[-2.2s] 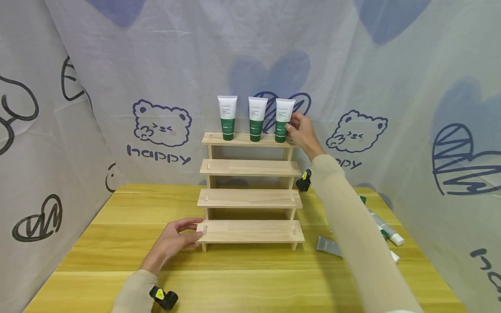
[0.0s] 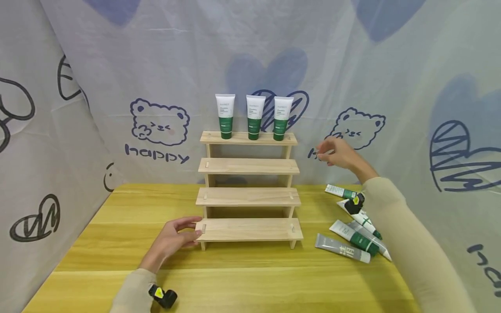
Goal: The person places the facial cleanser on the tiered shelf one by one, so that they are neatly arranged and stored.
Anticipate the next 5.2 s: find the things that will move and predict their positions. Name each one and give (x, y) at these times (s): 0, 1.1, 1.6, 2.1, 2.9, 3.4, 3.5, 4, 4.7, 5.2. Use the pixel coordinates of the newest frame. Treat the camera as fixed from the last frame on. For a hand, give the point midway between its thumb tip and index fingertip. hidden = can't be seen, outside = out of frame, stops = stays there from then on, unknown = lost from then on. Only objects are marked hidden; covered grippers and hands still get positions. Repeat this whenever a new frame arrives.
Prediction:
gray tube with white cap: (342, 249) (342, 249) (342, 249) (342, 249) (344, 254) (335, 235) (332, 229) (322, 211) (317, 186) (307, 170)
right hand: (311, 154) (332, 225) (339, 237) (338, 240) (335, 243) (325, 225) (323, 220) (320, 206) (314, 182) (306, 167)

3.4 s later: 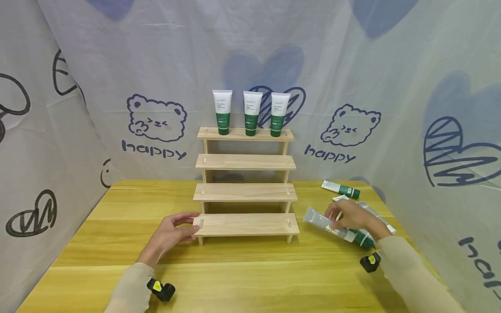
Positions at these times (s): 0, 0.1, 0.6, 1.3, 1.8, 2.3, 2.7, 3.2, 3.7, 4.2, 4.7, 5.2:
gray tube with white cap: (330, 225) (326, 220) (319, 203) (314, 179) (304, 163) (292, 155) (281, 148) (268, 143) (250, 139) (242, 142) (237, 143) (237, 142)
right hand: (321, 221) (319, 216) (316, 202) (311, 178) (302, 163) (291, 156) (281, 149) (268, 145) (251, 141) (244, 143) (240, 144) (239, 144)

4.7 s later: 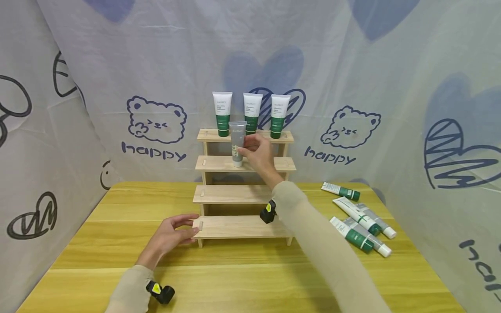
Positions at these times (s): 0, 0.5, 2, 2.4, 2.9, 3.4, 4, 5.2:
right hand: (239, 145) (238, 146) (272, 152) (307, 162) (336, 181) (357, 196) (368, 208) (371, 216)

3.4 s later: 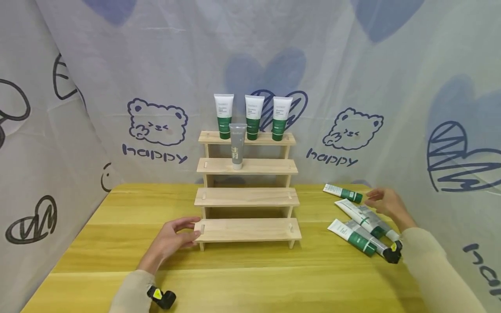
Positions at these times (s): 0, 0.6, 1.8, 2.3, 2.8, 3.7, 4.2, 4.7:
gray tube with white cap: (380, 224) (380, 224) (381, 226) (384, 224) (383, 220) (358, 180) (339, 170) (321, 161)
right hand: (359, 198) (370, 210) (373, 218) (375, 220) (377, 213) (354, 179) (336, 168) (319, 161)

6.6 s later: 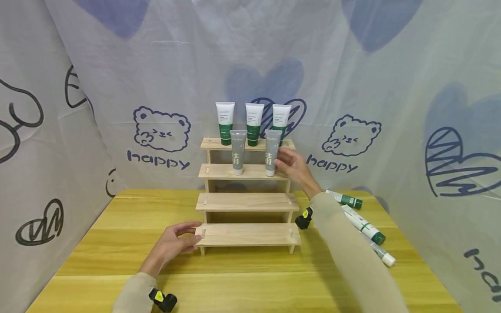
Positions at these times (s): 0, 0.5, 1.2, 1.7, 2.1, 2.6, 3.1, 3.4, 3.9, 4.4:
right hand: (272, 156) (269, 157) (266, 157) (266, 156) (267, 156) (293, 162) (321, 181) (332, 191) (354, 208) (358, 216)

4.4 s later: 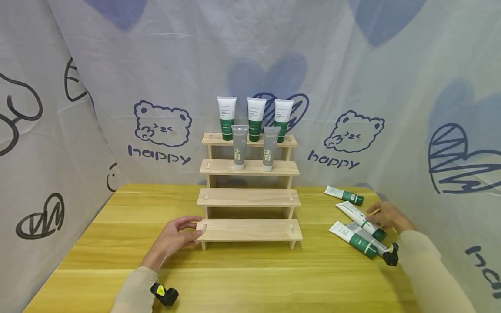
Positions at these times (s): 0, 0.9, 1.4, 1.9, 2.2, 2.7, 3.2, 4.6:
white tube with green cap: (361, 220) (358, 218) (356, 205) (348, 194) (343, 189) (332, 182) (318, 178) (280, 176)
right hand: (360, 213) (356, 216) (355, 205) (346, 196) (340, 190) (330, 185) (317, 180) (281, 179)

